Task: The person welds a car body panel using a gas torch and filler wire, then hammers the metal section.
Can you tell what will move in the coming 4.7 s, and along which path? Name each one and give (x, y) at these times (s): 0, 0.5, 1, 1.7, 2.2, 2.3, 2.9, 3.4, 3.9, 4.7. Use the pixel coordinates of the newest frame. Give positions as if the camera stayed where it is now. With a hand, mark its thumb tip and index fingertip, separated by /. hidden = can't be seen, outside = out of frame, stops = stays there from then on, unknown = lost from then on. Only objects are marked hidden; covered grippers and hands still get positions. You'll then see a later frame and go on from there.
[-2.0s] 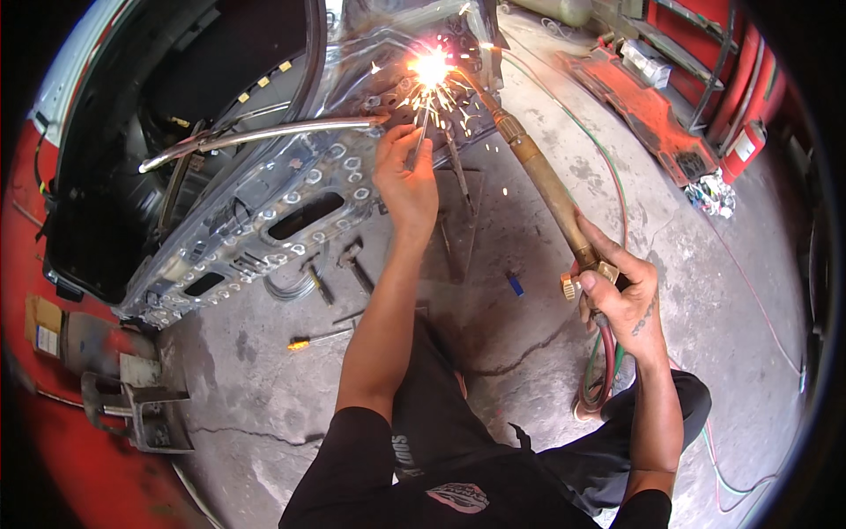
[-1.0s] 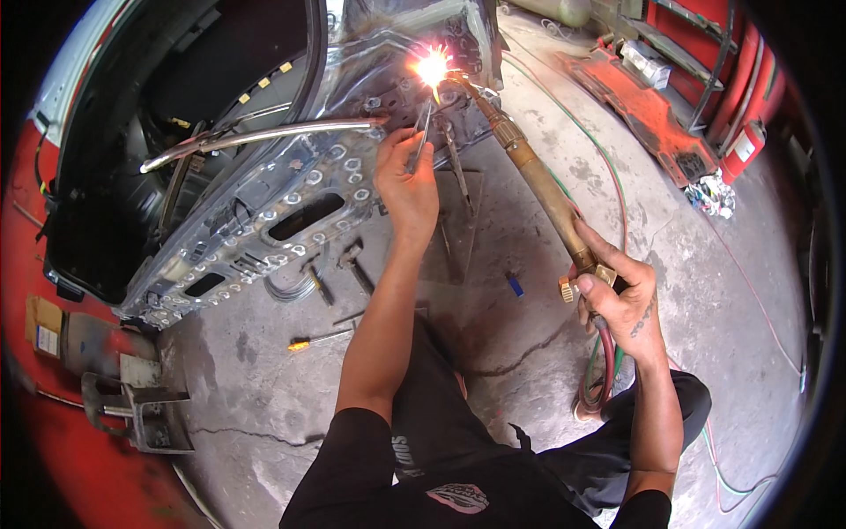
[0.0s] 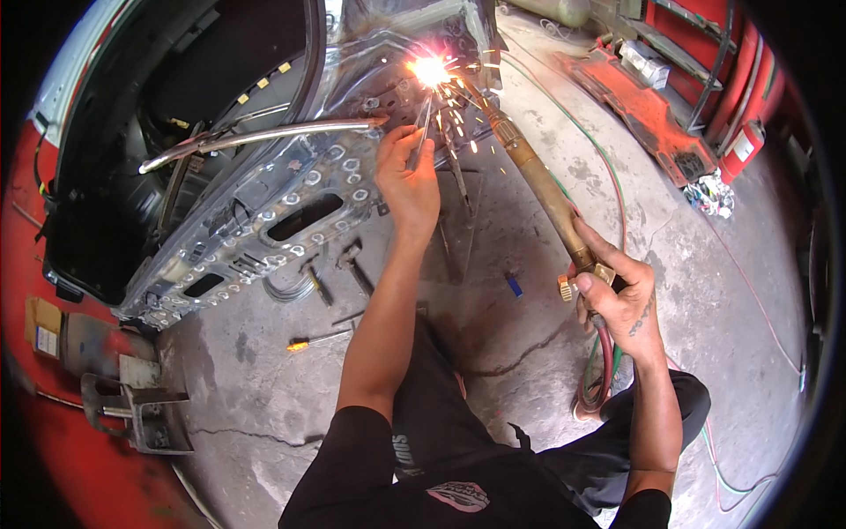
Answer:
brass gas welding torch: (543, 184) (545, 183) (541, 182) (551, 187) (621, 255) (631, 253) (668, 239) (655, 231) (661, 232) (655, 240)
bent filler wire: (424, 128) (426, 127) (457, 148) (499, 238) (500, 257) (503, 264) (482, 218) (443, 93) (444, 149) (455, 196)
left hand: (428, 144)/(424, 135) (431, 144)/(427, 138) (456, 173)/(455, 164) (503, 243)/(506, 240) (494, 273)/(496, 258) (491, 267)/(491, 250) (467, 238)/(474, 204) (486, 131)/(483, 86) (482, 190)/(450, 146) (430, 218)/(432, 207)
right hand: (575, 281)/(574, 229) (577, 280)/(575, 229) (573, 281)/(573, 229) (582, 290)/(586, 236) (623, 321)/(633, 286) (632, 320)/(642, 284) (677, 314)/(679, 282) (664, 314)/(669, 276) (668, 317)/(673, 278) (660, 322)/(666, 281)

